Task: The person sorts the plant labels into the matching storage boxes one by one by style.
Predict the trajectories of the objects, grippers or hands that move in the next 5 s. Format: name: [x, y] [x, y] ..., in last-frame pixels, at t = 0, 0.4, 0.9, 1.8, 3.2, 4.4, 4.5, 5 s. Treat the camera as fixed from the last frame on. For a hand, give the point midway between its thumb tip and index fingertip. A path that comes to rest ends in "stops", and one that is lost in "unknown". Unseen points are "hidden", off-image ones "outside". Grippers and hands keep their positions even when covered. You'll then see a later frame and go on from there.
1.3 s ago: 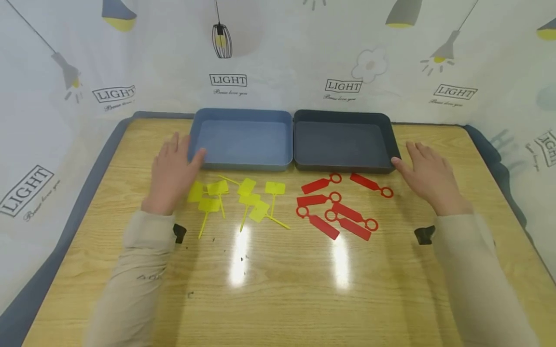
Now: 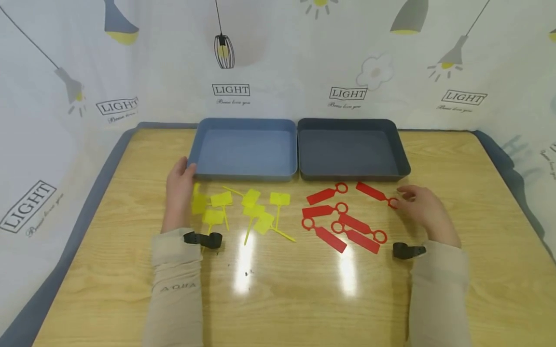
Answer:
red ring-top plant label: [373, 193] [373, 192] [373, 192] [371, 194] [375, 139] [323, 140] [320, 143] [315, 151]
right hand: [389, 195] [387, 199] [387, 200] [385, 203] [387, 155] [327, 152] [325, 154] [319, 161]

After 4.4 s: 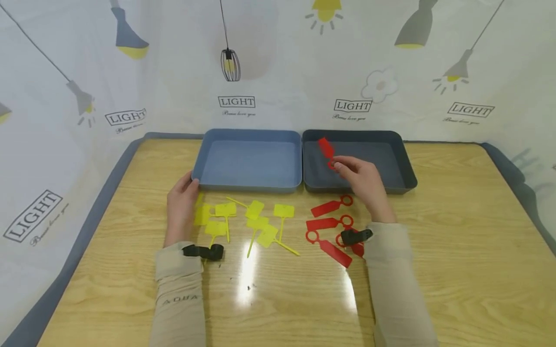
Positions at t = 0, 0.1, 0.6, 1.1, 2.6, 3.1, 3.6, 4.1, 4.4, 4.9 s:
red ring-top plant label: [328, 150] [325, 153] [320, 161] [317, 166] [315, 170] stops
right hand: [332, 163] [329, 164] [323, 171] [320, 178] [318, 186] [318, 185] [320, 176] [327, 167] [341, 167] [339, 179]

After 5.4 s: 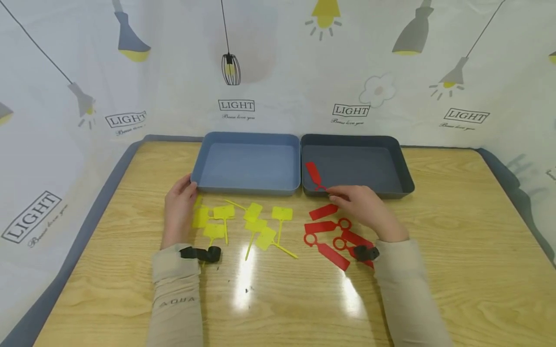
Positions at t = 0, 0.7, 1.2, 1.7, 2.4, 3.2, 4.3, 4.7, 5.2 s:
red ring-top plant label: [325, 211] [321, 213] [323, 214] [325, 219] [325, 221] [323, 211] [334, 179] [340, 171] [348, 164]
right hand: [326, 195] [321, 205] [324, 210] [326, 216] [327, 220] [325, 213] [334, 178] [340, 177] [341, 170]

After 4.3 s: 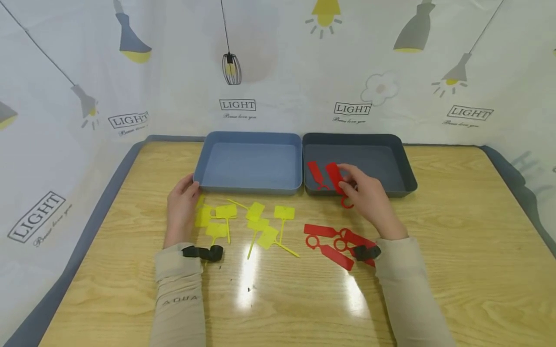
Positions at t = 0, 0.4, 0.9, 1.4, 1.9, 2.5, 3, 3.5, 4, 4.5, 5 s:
red ring-top plant label: [335, 177] [341, 170] [349, 162] [344, 153] [346, 149] [337, 158] [330, 162] [326, 165] [323, 169] stops
right hand: [336, 177] [341, 176] [342, 168] [339, 161] [340, 156] [331, 165] [325, 171] [322, 176] [320, 178] [321, 176] [321, 168]

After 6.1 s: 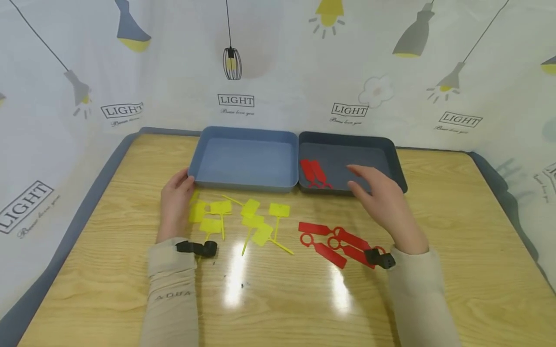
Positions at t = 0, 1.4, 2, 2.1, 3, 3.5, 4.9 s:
red ring-top plant label: [315, 229] [315, 229] [315, 229] [315, 229] [313, 229] [313, 229] [310, 206]
right hand: [345, 176] [326, 211] [319, 221] [319, 223] [319, 227] [320, 226] [315, 212]

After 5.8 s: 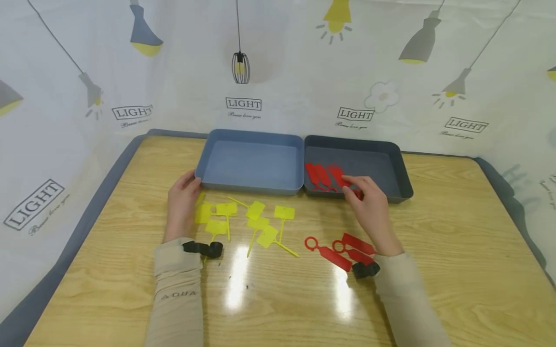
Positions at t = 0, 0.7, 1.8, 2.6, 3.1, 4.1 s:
red ring-top plant label: [339, 177] [341, 159] [324, 159] stops
right hand: [340, 182] [338, 166] [327, 168] [324, 172] [325, 172] [331, 166]

